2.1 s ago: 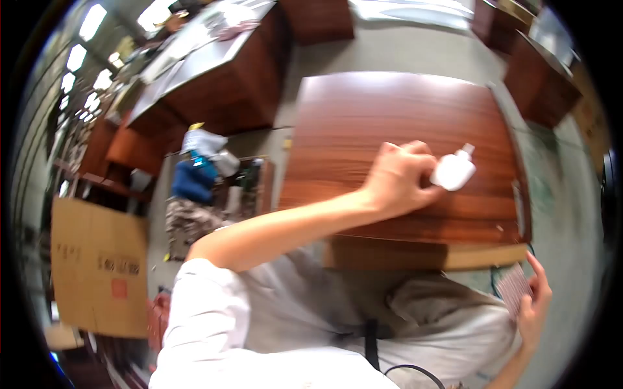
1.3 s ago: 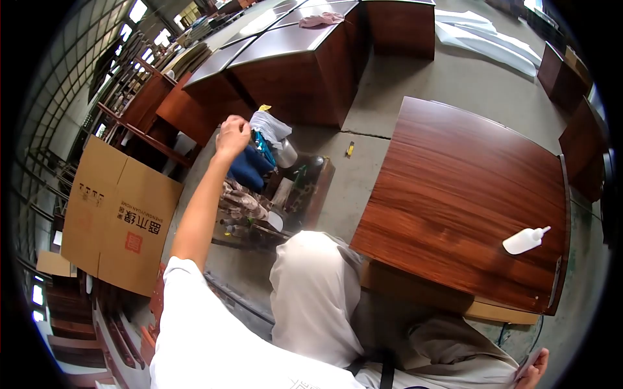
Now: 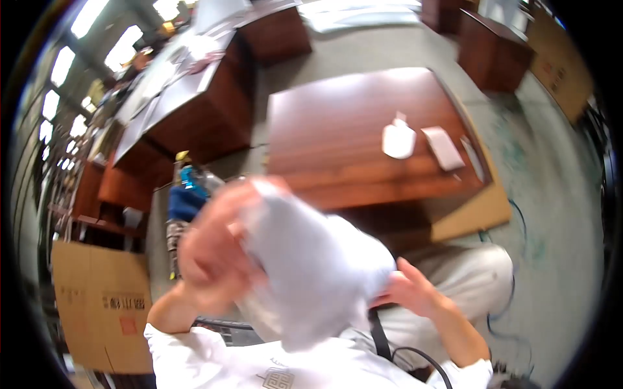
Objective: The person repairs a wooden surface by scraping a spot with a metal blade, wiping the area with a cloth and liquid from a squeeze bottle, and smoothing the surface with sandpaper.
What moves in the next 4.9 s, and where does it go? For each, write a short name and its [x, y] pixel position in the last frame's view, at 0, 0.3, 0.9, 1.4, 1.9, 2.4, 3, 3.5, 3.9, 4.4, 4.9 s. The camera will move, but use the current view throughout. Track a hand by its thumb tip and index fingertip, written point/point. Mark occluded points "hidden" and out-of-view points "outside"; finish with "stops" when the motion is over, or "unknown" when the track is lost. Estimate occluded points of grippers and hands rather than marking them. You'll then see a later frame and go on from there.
pale grey cloth rag: [313, 267] [395, 279] [412, 244] [414, 250] [408, 247] [399, 232] [410, 245] [443, 235] [444, 233] [454, 228] [477, 240]
left hand: [273, 279]/[263, 182] [359, 348]/[394, 338] [407, 259]/[419, 233] [402, 267]/[399, 247] [402, 263]/[409, 246] [404, 246]/[402, 230] [405, 237]/[400, 227] [429, 231]/[439, 209] [435, 228]/[442, 211] [447, 199]/[454, 187] [386, 169]/[376, 145]
right hand: [397, 257]/[354, 277] [423, 264]/[411, 235] [417, 259]/[428, 229] [417, 262]/[425, 245] [459, 223]/[456, 222] [420, 245]/[417, 210] [425, 252]/[427, 229] [448, 234]/[453, 214] [444, 241]/[454, 213] [470, 217]/[475, 213] [487, 219]/[491, 221]

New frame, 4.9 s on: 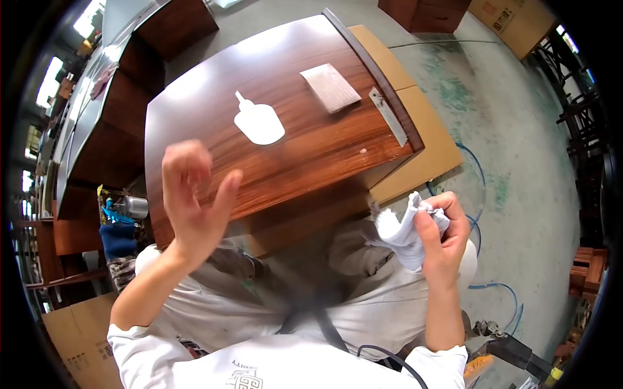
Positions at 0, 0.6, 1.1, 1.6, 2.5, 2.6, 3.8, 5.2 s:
white plastic squeeze bottle: [259, 123] [260, 131] [272, 139] [304, 158] [318, 156] stops
left hand: [242, 177]/[212, 155] [273, 148]/[271, 114] [282, 166]/[276, 100] [294, 184]/[315, 125] [304, 181]/[338, 128] [304, 181]/[338, 128] [303, 182]/[337, 123] [306, 181]/[342, 124]
right hand: [415, 213]/[423, 213] [413, 214]/[421, 211] [394, 225]/[401, 220] [394, 231]/[405, 223] [401, 232]/[414, 223] [402, 231]/[416, 223] [404, 231]/[417, 222] [408, 231]/[419, 222]

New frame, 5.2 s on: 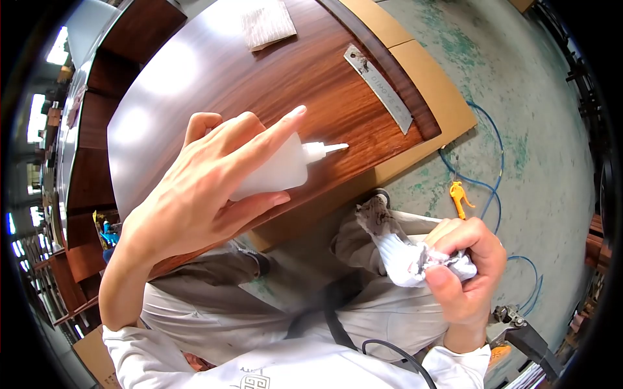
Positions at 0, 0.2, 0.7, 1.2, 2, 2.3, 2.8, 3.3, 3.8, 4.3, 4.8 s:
white plastic squeeze bottle: [278, 166] [275, 171] [250, 142] [212, 157] [215, 151] [216, 150] [218, 147] [218, 147] [220, 148] [221, 153] [241, 177]
pale grey cloth rag: [414, 259] [419, 255] [413, 255] [370, 171] [363, 160] [364, 161] [362, 159] [366, 159] [365, 154] [360, 162] [410, 157]
left hand: [270, 200]/[302, 112] [264, 207]/[294, 119] [263, 182]/[257, 86] [231, 203]/[208, 102] [232, 191]/[202, 97] [232, 189]/[204, 96] [231, 181]/[210, 95] [229, 181]/[213, 95] [234, 183]/[216, 102] [235, 189]/[220, 109] [249, 213]/[252, 132]
right hand: [414, 271]/[431, 254] [426, 260]/[444, 240] [427, 241]/[437, 227] [350, 151]/[366, 144] [341, 143]/[361, 138] [344, 145]/[359, 138] [339, 142]/[355, 132] [344, 144]/[358, 133] [341, 146]/[354, 135] [338, 146]/[352, 135] [395, 116]/[411, 115]

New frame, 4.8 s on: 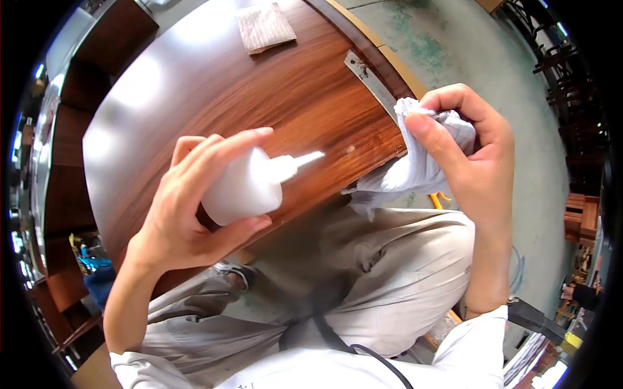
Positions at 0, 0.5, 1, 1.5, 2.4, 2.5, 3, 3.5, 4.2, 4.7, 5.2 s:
white plastic squeeze bottle: [247, 185] [270, 173] [275, 174] [282, 168] [275, 171] [270, 171] [243, 168] stops
pale grey cloth rag: [421, 156] [449, 160] [446, 166] [446, 169] [437, 169] [435, 169] [401, 164] [377, 163] [379, 157] [382, 156] [372, 167]
left hand: [255, 224]/[260, 136] [269, 215]/[290, 120] [275, 216]/[300, 122] [283, 207]/[312, 114] [273, 210]/[300, 118] [268, 212]/[293, 118] [262, 208]/[252, 108] [258, 214]/[249, 110] stops
right hand: [408, 119]/[419, 117] [440, 133]/[447, 133] [438, 148]/[447, 146] [437, 148]/[445, 146] [424, 151]/[434, 148] [423, 149]/[434, 147] [383, 145]/[391, 135] [360, 145]/[369, 136] [361, 145]/[369, 133] [358, 137]/[369, 127] [353, 153]/[363, 144]

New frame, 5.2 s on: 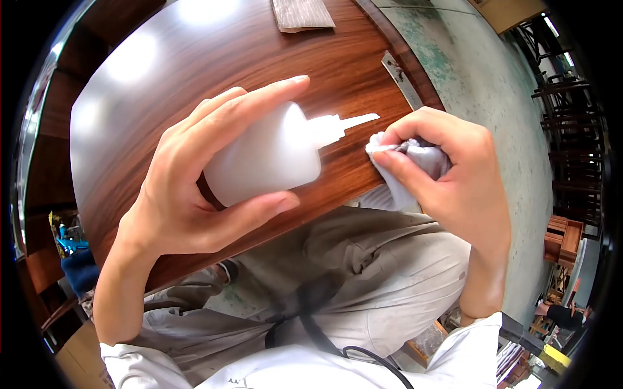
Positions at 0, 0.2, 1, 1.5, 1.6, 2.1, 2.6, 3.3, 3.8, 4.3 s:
white plastic squeeze bottle: [269, 156] [269, 154] [301, 168] [304, 164] [302, 163] [295, 160] [285, 159] stops
pale grey cloth rag: [401, 169] [408, 164] [466, 170] [476, 173] [475, 173] [445, 157] [421, 164] [414, 161] [407, 170] [408, 173]
left hand: [283, 205]/[291, 90] [282, 204]/[289, 88] [294, 205]/[339, 110] [297, 202]/[340, 109] [297, 202]/[337, 108] [296, 201]/[321, 99] [292, 208]/[309, 93] [285, 209]/[312, 93] stops
right hand: [384, 153]/[395, 145] [395, 141]/[403, 132] [459, 145]/[470, 141] [473, 150]/[481, 148] [472, 149]/[480, 147] [439, 132]/[445, 126] [412, 142]/[416, 134] [398, 147]/[401, 138] [397, 151]/[401, 141] [397, 156]/[401, 147]

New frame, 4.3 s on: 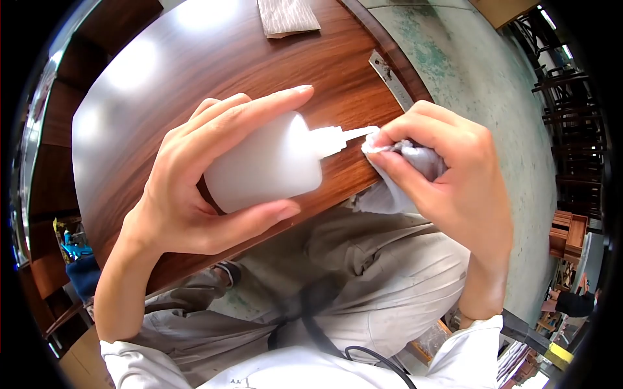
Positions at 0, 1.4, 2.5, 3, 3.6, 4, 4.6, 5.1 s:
white plastic squeeze bottle: [269, 162] [267, 163] [286, 171] [290, 171] [284, 171] [268, 171] [270, 183] [300, 216]
pale grey cloth rag: [397, 172] [413, 162] [451, 166] [458, 173] [439, 173] [416, 166] [406, 169] [401, 316]
left hand: [278, 210]/[295, 94] [276, 209]/[294, 97] [281, 205]/[321, 120] [284, 206]/[326, 123] [285, 210]/[316, 118] [277, 213]/[302, 109] [266, 194]/[291, 107] [273, 155]/[314, 144]
right hand: [385, 155]/[389, 147] [399, 145]/[401, 134] [443, 137]/[452, 133] [452, 146]/[459, 144] [435, 148]/[439, 144] [409, 148]/[413, 142] [394, 147]/[399, 141] [389, 305]/[391, 294]

